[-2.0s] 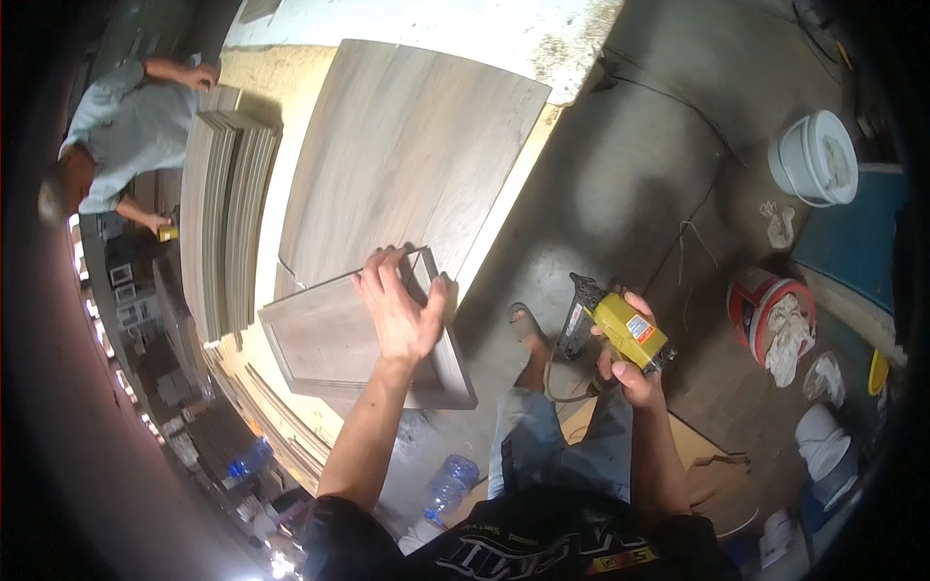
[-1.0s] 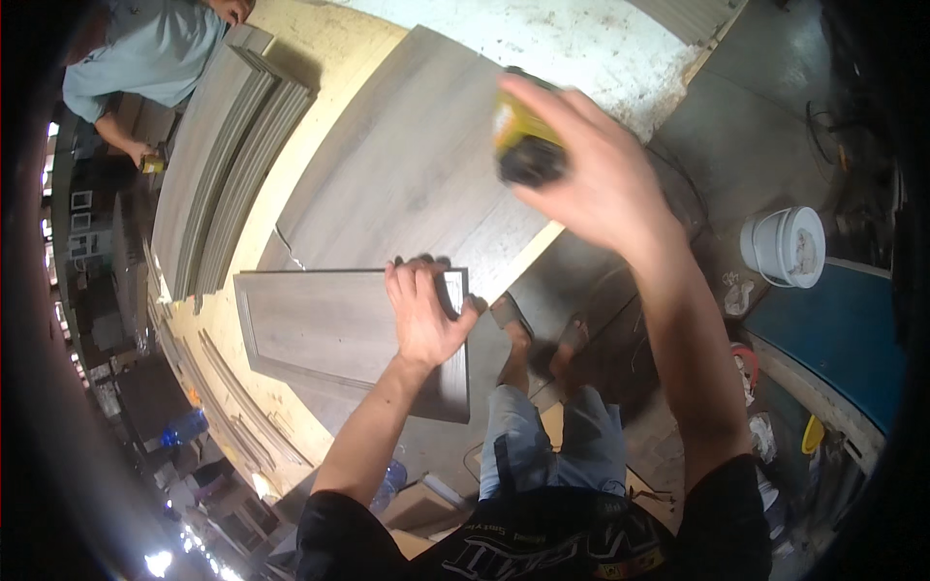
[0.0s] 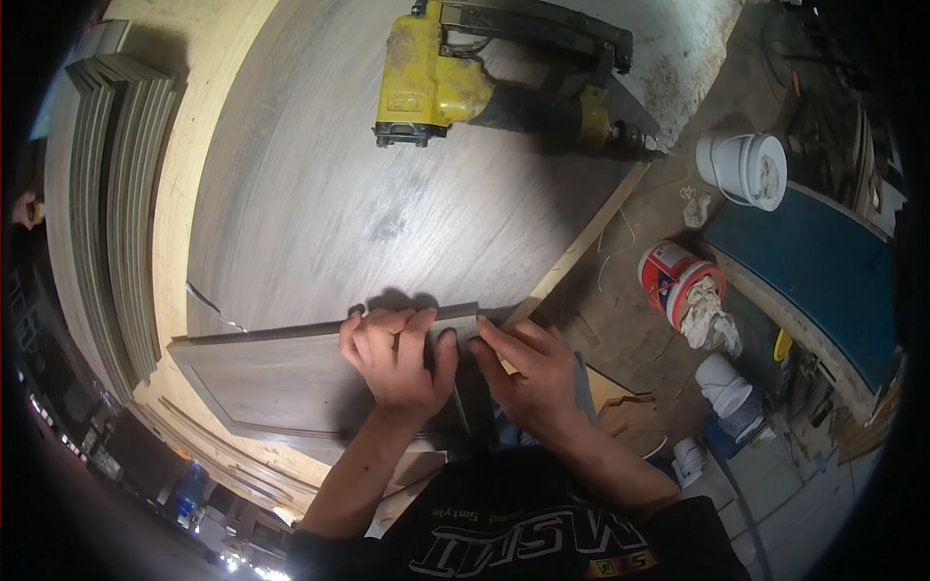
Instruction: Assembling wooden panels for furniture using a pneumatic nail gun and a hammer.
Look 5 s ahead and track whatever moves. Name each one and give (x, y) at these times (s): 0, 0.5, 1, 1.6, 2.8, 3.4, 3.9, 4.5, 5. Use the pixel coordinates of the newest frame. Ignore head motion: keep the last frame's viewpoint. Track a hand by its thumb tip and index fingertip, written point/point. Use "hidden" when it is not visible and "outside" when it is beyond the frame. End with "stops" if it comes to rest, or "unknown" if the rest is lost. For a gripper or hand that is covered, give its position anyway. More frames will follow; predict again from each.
yellow pneumatic nail gun: (491, 84) (491, 84) (516, 111) (580, 359) (559, 357) (559, 356) (616, 347) (553, 97) (543, 11)
framed grey wood cabinet door panel: (323, 381) (331, 394) (350, 397) (375, 404) (390, 400) (389, 398) (366, 411) (304, 402) (321, 360)
left hand: (450, 335)/(428, 313) (474, 339)/(424, 300) (465, 333)/(419, 297) (469, 360)/(429, 323) (462, 367)/(430, 327) (460, 368)/(425, 328) (466, 358)/(431, 324) (497, 363)/(479, 339) (481, 402)/(455, 395)
right hand: (479, 348)/(480, 324) (490, 323)/(481, 303) (477, 170)/(458, 66) (589, 396)/(559, 321) (566, 392)/(525, 328) (564, 393)/(526, 327) (618, 391)/(589, 313) (583, 132)/(510, 53) (466, 293)/(451, 266)

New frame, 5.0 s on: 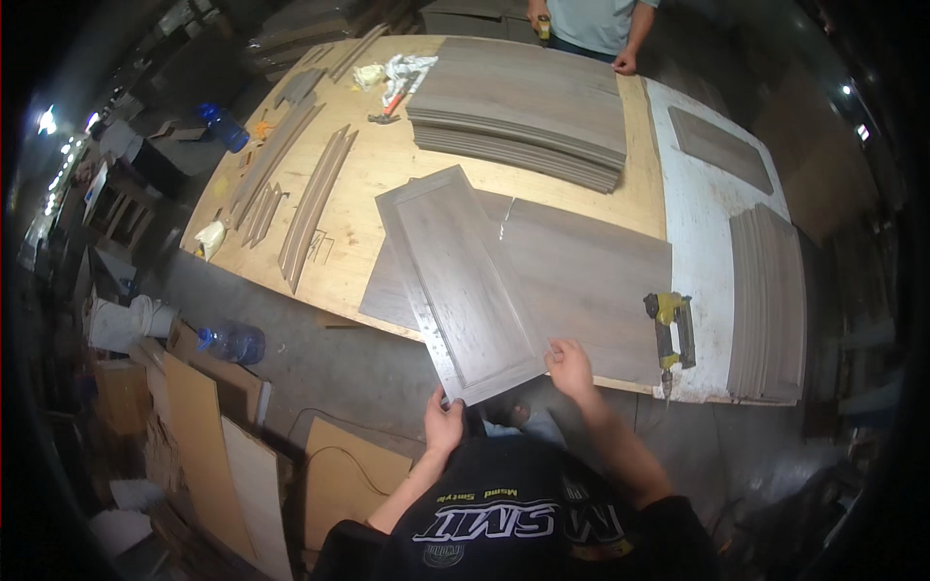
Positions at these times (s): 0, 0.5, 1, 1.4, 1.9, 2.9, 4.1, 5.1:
framed grey wood cabinet door panel: (459, 283) (515, 301) (521, 305) (523, 301) (517, 303) (503, 292) stops
left hand: (458, 401)/(443, 385) (561, 423)/(558, 411) (403, 306)/(396, 273) (393, 287)/(401, 255) (387, 297)/(394, 265) (379, 321)/(378, 288) (519, 257)/(520, 250) (397, 272)/(392, 247)
right hand: (543, 358)/(547, 347) (619, 334)/(633, 312) (571, 406)/(594, 376) (577, 407)/(594, 388) (583, 398)/(596, 380) (594, 369)/(607, 345) (522, 361)/(528, 364) (603, 355)/(614, 351)

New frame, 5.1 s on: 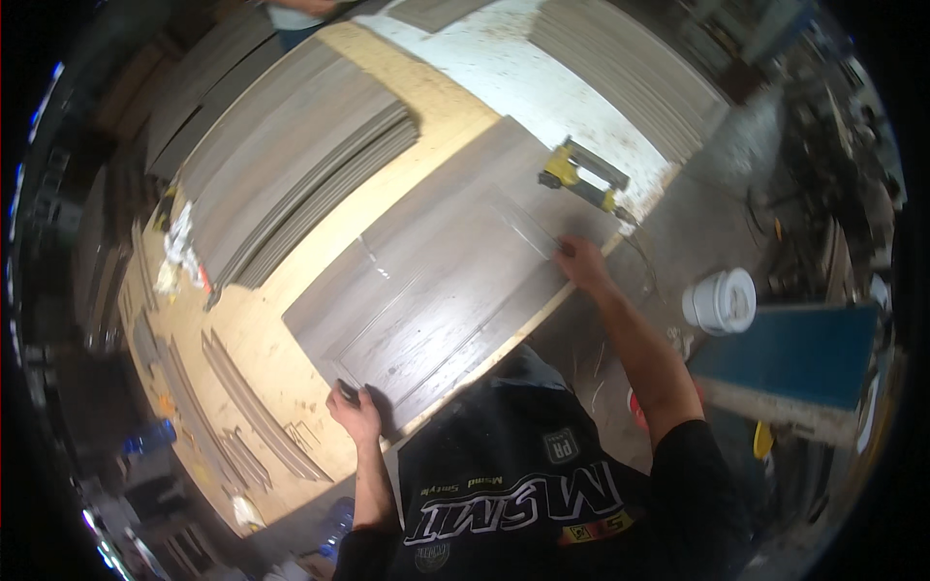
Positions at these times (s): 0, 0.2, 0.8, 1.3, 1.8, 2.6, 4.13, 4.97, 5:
framed grey wood cabinet door panel: (440, 308) (437, 313) (481, 367) (426, 298) (435, 308) (426, 292) (436, 306) (462, 292) (460, 287)
left hand: (361, 390)/(335, 379) (370, 409)/(350, 406) (405, 470)/(400, 461) (308, 387)/(311, 380) (385, 419)/(357, 403) (371, 423)/(354, 405) (352, 315)/(340, 304) (450, 266)/(444, 240) (464, 279)/(459, 250)
right hand: (555, 254)/(557, 239) (555, 254)/(559, 241) (611, 293)/(606, 279) (508, 183)/(510, 172) (551, 248)/(543, 225) (553, 258)/(539, 241) (549, 237)/(552, 228) (554, 281)/(564, 267) (569, 265)/(580, 248)

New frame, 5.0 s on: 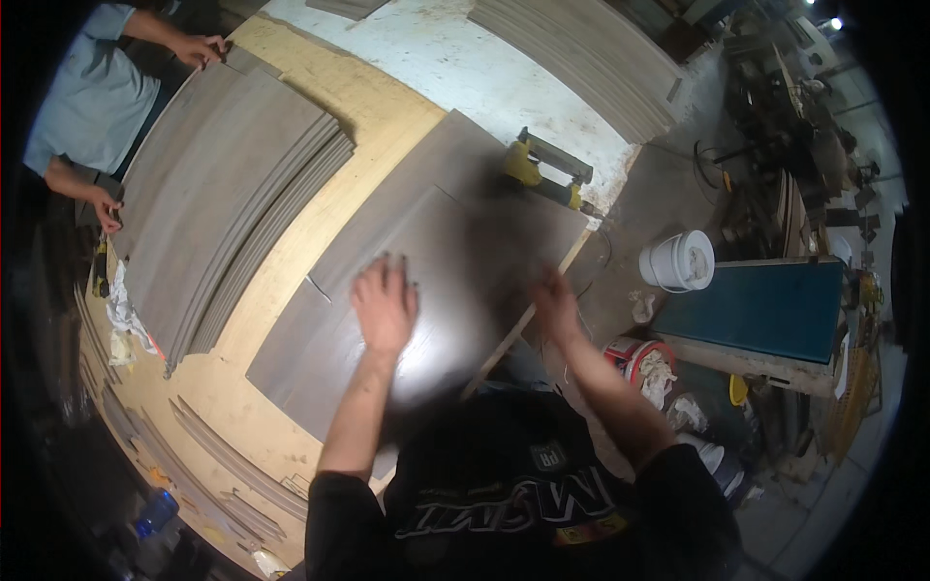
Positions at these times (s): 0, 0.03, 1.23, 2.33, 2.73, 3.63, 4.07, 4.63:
yellow pneumatic nail gun: (546, 168) (546, 168) (553, 245) (554, 254) (551, 259) (635, 192) (630, 234) (517, 333)
framed grey wood cabinet door panel: (429, 312) (426, 307) (392, 316) (393, 320) (393, 320) (393, 320) (393, 320) (384, 332)
left hand: (413, 291)/(403, 264) (431, 303)/(421, 273) (488, 310)/(470, 292) unknown
right hand: (525, 288)/(532, 270) (538, 269)/(548, 249) (551, 258)/(524, 240) (552, 269)/(526, 242) (549, 275)/(521, 247) (672, 168)/(651, 153) (647, 185)/(611, 188) (535, 346)/(480, 294)

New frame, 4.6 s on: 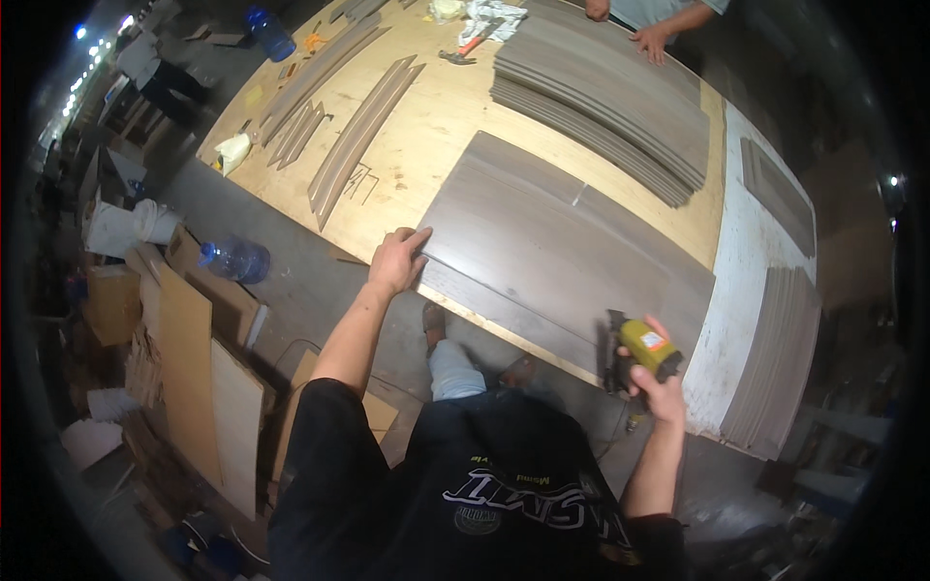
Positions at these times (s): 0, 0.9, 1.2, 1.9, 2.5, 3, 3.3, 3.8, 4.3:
yellow pneumatic nail gun: (636, 353) (454, 258) (452, 258) (448, 247) (454, 239) (515, 222) (498, 171) (489, 169) (506, 171)
left hand: (420, 257)/(422, 226) (422, 260)/(439, 241) (422, 260)/(438, 241) (425, 259)/(421, 254) (425, 258)/(423, 254) (473, 186)/(468, 185) stops
right hand: (632, 370)/(646, 318) (443, 271)/(444, 241) (439, 272)/(443, 241) (437, 258)/(440, 227) (440, 246)/(450, 218) (501, 221)/(518, 200) (485, 164)/(498, 152) (478, 164)/(490, 154) (496, 162)/(510, 156)

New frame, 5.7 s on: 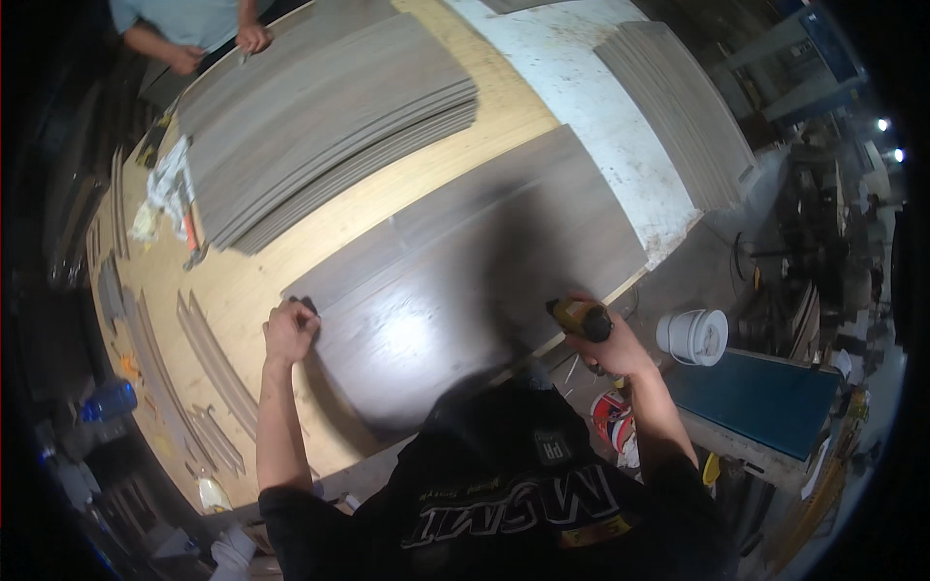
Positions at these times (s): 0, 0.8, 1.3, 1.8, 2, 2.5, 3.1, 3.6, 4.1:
yellow pneumatic nail gun: (580, 318) (565, 192) (560, 193) (566, 188) (583, 195) (573, 201) (616, 222) (600, 241) (593, 235)
framed grey wood cabinet door panel: (436, 322) (469, 248) (466, 236) (469, 239) (474, 242) (476, 244) (484, 254) (471, 277) (469, 284)
left hand: (318, 318)/(311, 316) (515, 207)/(508, 206) (516, 205)/(509, 205) (515, 207)/(508, 206) (514, 208)/(507, 205) (513, 207)/(505, 204) (541, 262)/(536, 227) (553, 312)/(549, 269) unknown
right hand: (572, 342)/(572, 295) (567, 214)/(550, 177) (563, 214)/(545, 177) (566, 213)/(550, 174) (584, 214)/(570, 178) (573, 222)/(559, 184) (610, 240)/(605, 204) (593, 257)/(583, 225) (586, 243)/(573, 215)

